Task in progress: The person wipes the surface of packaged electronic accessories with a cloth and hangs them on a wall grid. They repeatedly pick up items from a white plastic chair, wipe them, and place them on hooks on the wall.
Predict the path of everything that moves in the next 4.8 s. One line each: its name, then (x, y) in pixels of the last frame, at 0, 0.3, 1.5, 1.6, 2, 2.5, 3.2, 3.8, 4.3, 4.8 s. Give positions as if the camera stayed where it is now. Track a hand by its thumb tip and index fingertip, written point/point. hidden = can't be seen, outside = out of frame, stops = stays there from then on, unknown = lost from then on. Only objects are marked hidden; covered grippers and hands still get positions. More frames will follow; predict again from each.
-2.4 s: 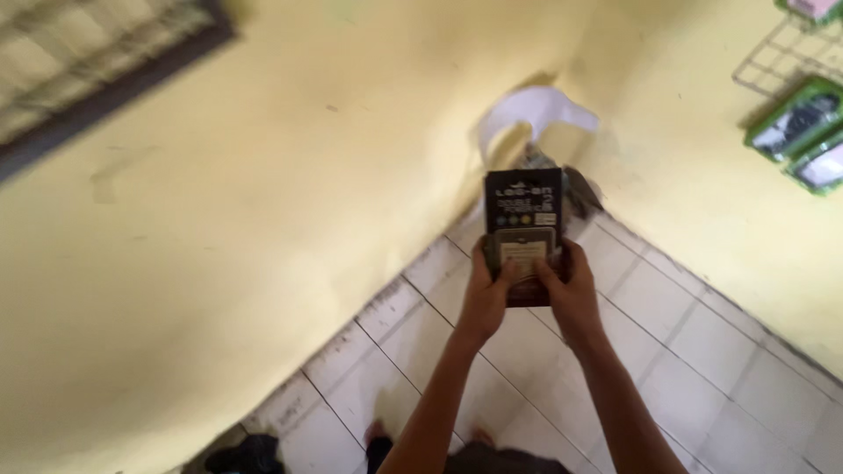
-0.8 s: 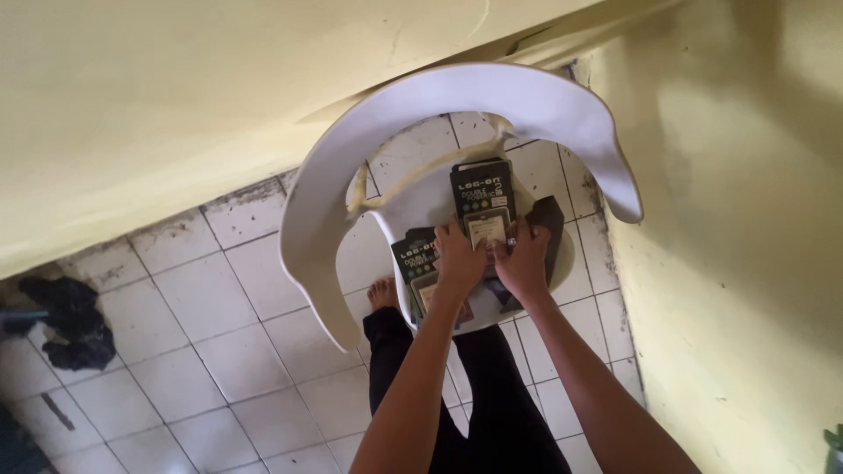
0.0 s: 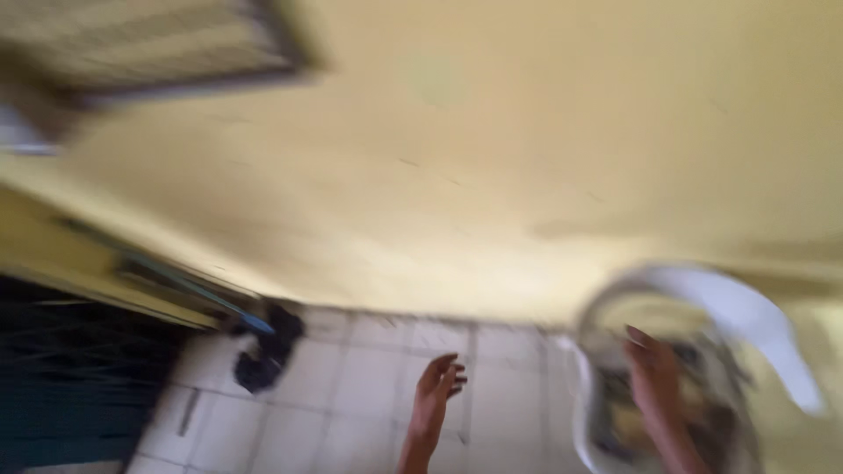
bundle of silver packets with yellow labels: (26, 125) (26, 125) (41, 99) (45, 100) (71, 121) (79, 129) (56, 114) (81, 127) (94, 192) (256, 309)
left hand: (452, 367)/(456, 355) (254, 349)/(269, 329) (48, 132)/(55, 112) (49, 136)/(57, 113) (2, 96)/outside outside outside outside outside (176, 267)/(201, 238)
right hand: (624, 343)/(626, 329) (410, 274)/(417, 256) (49, 133)/(83, 104) (52, 132)/(86, 107) (62, 150)/(105, 129) (73, 156)/(108, 136) (54, 147)/(92, 107) (67, 153)/(123, 114) (74, 218)/(137, 171) (228, 335)/(283, 318)

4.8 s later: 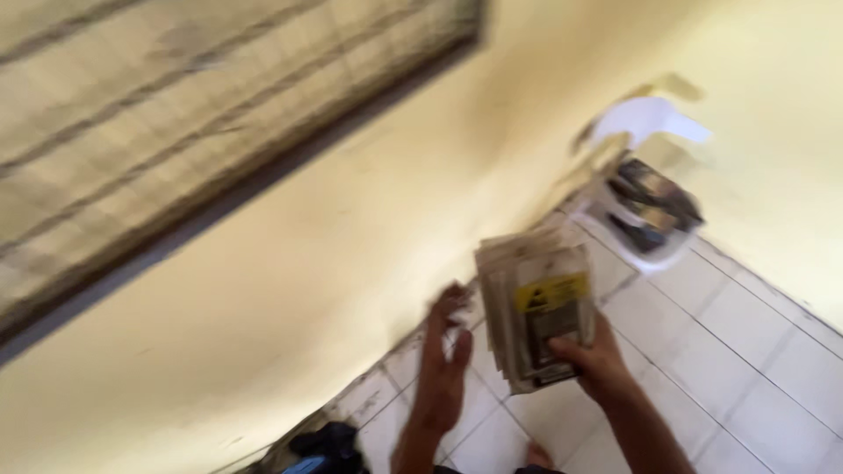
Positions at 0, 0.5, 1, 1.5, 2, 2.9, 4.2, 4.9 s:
bundle of silver packets with yellow labels: (537, 309) (697, 346) (735, 308) (682, 277) (655, 274) (662, 270) (664, 260) (663, 261)
brown cloth: (685, 211) (685, 211) (685, 211) (685, 211) (685, 211) (708, 225) (721, 235) (734, 215)
left hand: (468, 331)/(453, 287) (767, 336)/(714, 302) (760, 266)/(724, 259) (716, 220)/(707, 213) (718, 250)/(690, 233) (714, 254)/(689, 237) (709, 227)/(690, 218) (660, 197)/(627, 186)
right hand: (555, 344)/(547, 304) (768, 333)/(759, 321) (775, 262)/(770, 263) (707, 252)/(709, 251) (686, 248)/(680, 233) (735, 225)/(738, 225) (733, 226)/(727, 227) (750, 210)/(737, 217)

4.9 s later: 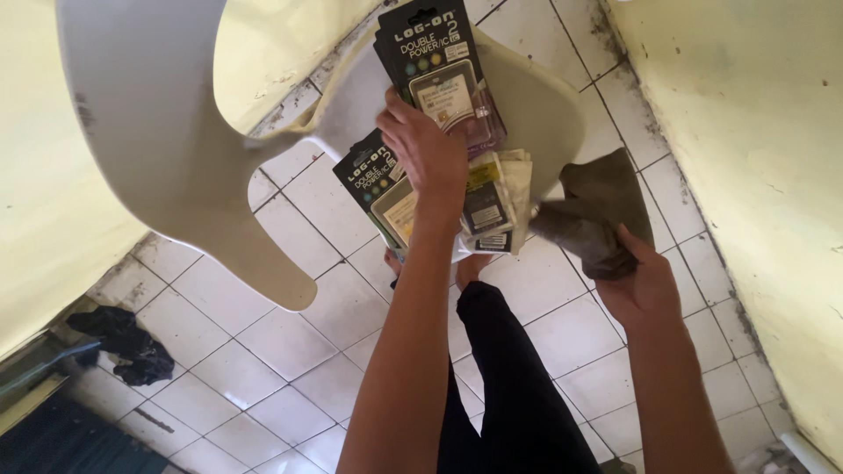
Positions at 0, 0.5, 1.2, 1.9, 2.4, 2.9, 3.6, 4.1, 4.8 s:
brown cloth: (597, 213) (635, 247) hidden hidden hidden hidden hidden (486, 433) (477, 226)
black Log-On battery pack: (441, 82) (451, 100) outside outside outside hidden hidden (197, 426) (287, 394)
left hand: (464, 133)/(386, 93) (465, 155)/(424, 101) outside unknown
right hand: (623, 229)/(606, 212) (653, 262)/(653, 239) unknown

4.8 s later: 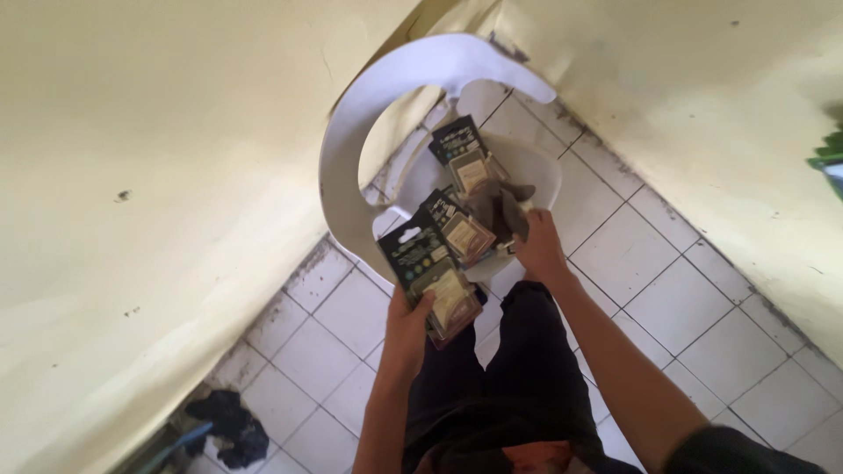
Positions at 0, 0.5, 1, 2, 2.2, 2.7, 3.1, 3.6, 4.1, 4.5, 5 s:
black Log-On battery pack: (429, 276) (710, 373) outside outside outside hidden hidden hidden hidden hidden hidden
left hand: (431, 291)/(427, 269) (688, 387)/(695, 360) outside outside outside unknown
right hand: (513, 236)/(524, 209) (704, 396)/(705, 372) outside outside outside unknown

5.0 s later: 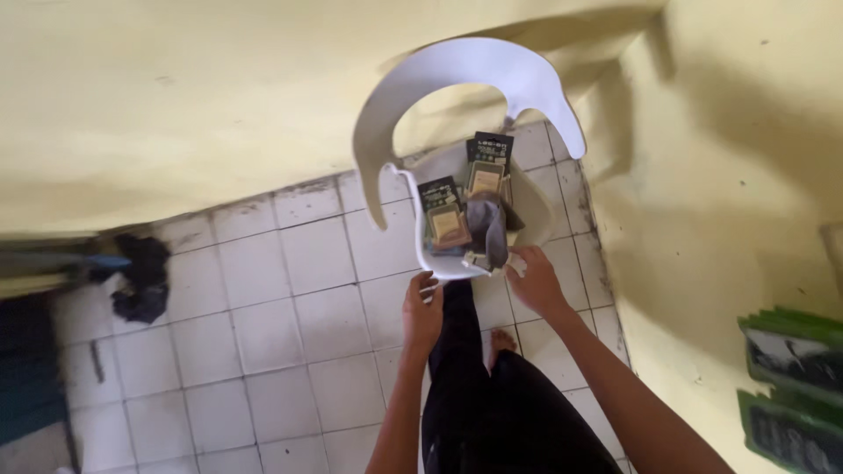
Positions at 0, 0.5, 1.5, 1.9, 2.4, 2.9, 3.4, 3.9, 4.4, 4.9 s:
brown cloth: (491, 224) (489, 229) (662, 218) (646, 444) outside outside (665, 467) (487, 270) (488, 194) (476, 192)
black Log-On battery pack: (489, 167) (487, 170) (559, 292) (759, 435) outside outside (638, 409) (474, 221) (419, 205) (475, 250)
left hand: (437, 292)/(430, 278) (477, 192)/(460, 178) (574, 251)/(604, 267) (725, 350)/outside outside (734, 450)/outside (614, 373)/(630, 355) (444, 210)/(473, 212) (398, 184)/(417, 191) (462, 223)/(477, 235)
right hand: (508, 271)/(512, 253) (495, 227)/(513, 213) (633, 243)/(703, 203) outside/(650, 451) outside outside outside (488, 334)/(481, 285) (480, 206)/(497, 177) (516, 233)/(521, 223)

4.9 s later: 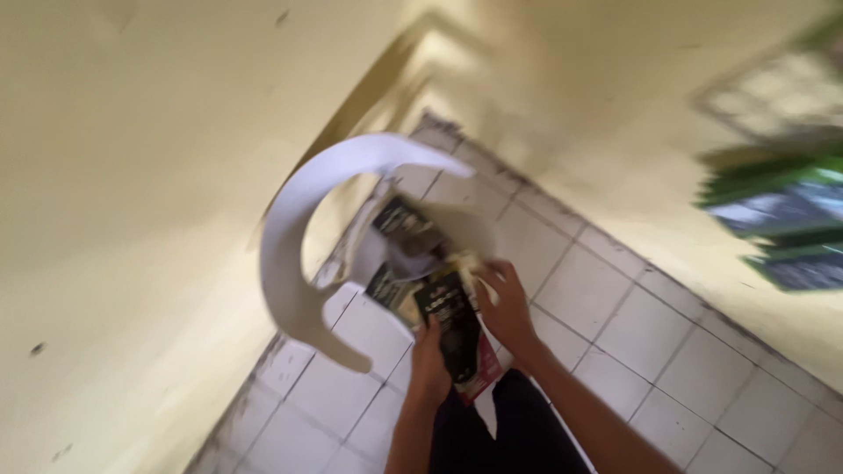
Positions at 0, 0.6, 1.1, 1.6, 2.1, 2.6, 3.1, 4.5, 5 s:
black Log-On battery pack: (460, 333) outside outside outside outside outside hidden hidden hidden
left hand: (430, 317)/(449, 310) outside outside outside outside outside outside (424, 303)/(388, 313) (412, 306)/(395, 304)
right hand: (478, 284)/(474, 272) outside outside outside outside outside outside (424, 272)/(411, 245) (429, 275)/(423, 261)

